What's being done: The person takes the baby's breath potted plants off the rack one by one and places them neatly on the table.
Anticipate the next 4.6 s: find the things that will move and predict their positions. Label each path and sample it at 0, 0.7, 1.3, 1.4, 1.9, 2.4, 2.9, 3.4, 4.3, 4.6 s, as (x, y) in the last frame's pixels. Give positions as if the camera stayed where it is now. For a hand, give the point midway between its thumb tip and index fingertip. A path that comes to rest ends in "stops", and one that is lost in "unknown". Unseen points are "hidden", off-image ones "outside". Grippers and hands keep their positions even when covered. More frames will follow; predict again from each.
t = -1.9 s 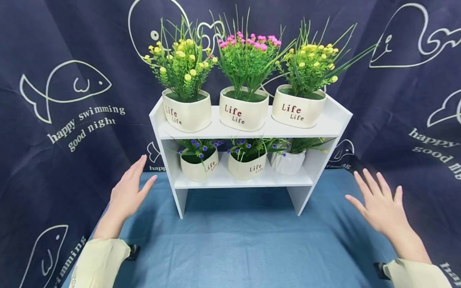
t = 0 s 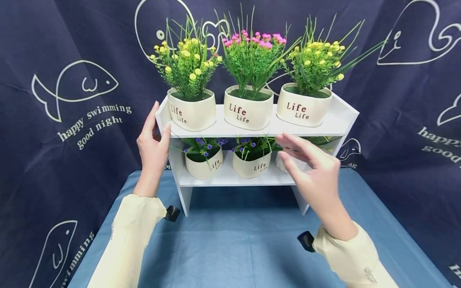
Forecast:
yellow baby's breath in cream Life pot: (190, 89) (190, 89) (190, 89) (190, 89) (189, 88) (189, 88) (188, 89) (190, 89) (194, 140) (197, 149)
right hand: (285, 144) (219, 108) (211, 102) (210, 101) (206, 99) (203, 98) (201, 101) (205, 102) (211, 155) (214, 164)

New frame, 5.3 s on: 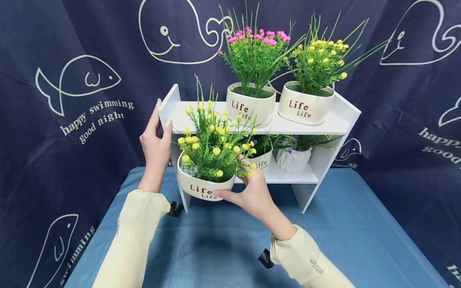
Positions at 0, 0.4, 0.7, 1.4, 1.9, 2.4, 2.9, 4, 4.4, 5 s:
yellow baby's breath in cream Life pot: (208, 163) (210, 172) (212, 177) (211, 190) (211, 199) (209, 208) (208, 213) (206, 223) stops
right hand: (222, 174) (225, 180) (226, 185) (225, 196) (225, 203) (222, 210) (221, 216) (221, 221) (221, 223) (217, 224)

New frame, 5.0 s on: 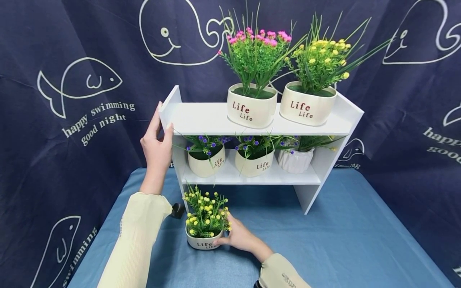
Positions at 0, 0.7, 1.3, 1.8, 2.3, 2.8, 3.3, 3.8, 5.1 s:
right hand: (219, 226) (227, 216) (232, 203) (236, 197) (245, 184) (260, 170) (283, 142) (283, 128) (270, 104)

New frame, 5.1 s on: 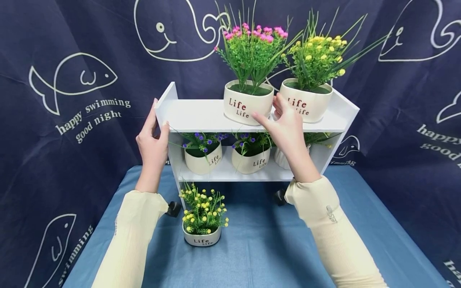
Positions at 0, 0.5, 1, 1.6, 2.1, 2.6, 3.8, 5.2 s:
pink baby's breath in cream Life pot: (250, 78) (250, 78) (250, 78) (250, 81) (250, 87) (252, 95) (258, 128) (256, 174)
right hand: (267, 101) (267, 98) (259, 96) (261, 101) (260, 108) (262, 118) (270, 149) (270, 187)

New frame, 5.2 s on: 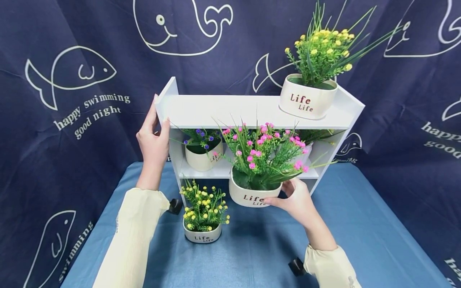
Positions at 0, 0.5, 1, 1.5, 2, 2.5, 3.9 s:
pink baby's breath in cream Life pot: (258, 172) (256, 179) (255, 187) (254, 194) (252, 200) (249, 207) (248, 214)
right hand: (272, 185) (271, 191) (269, 199) (268, 205) (265, 208) (261, 212) (260, 220)

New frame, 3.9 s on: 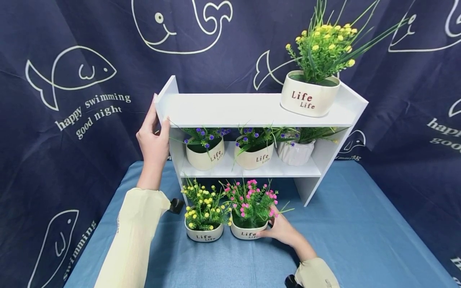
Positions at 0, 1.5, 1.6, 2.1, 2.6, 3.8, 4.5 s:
right hand: (262, 219) (297, 174) (308, 165) (349, 127) (347, 111) (329, 90) (318, 90)

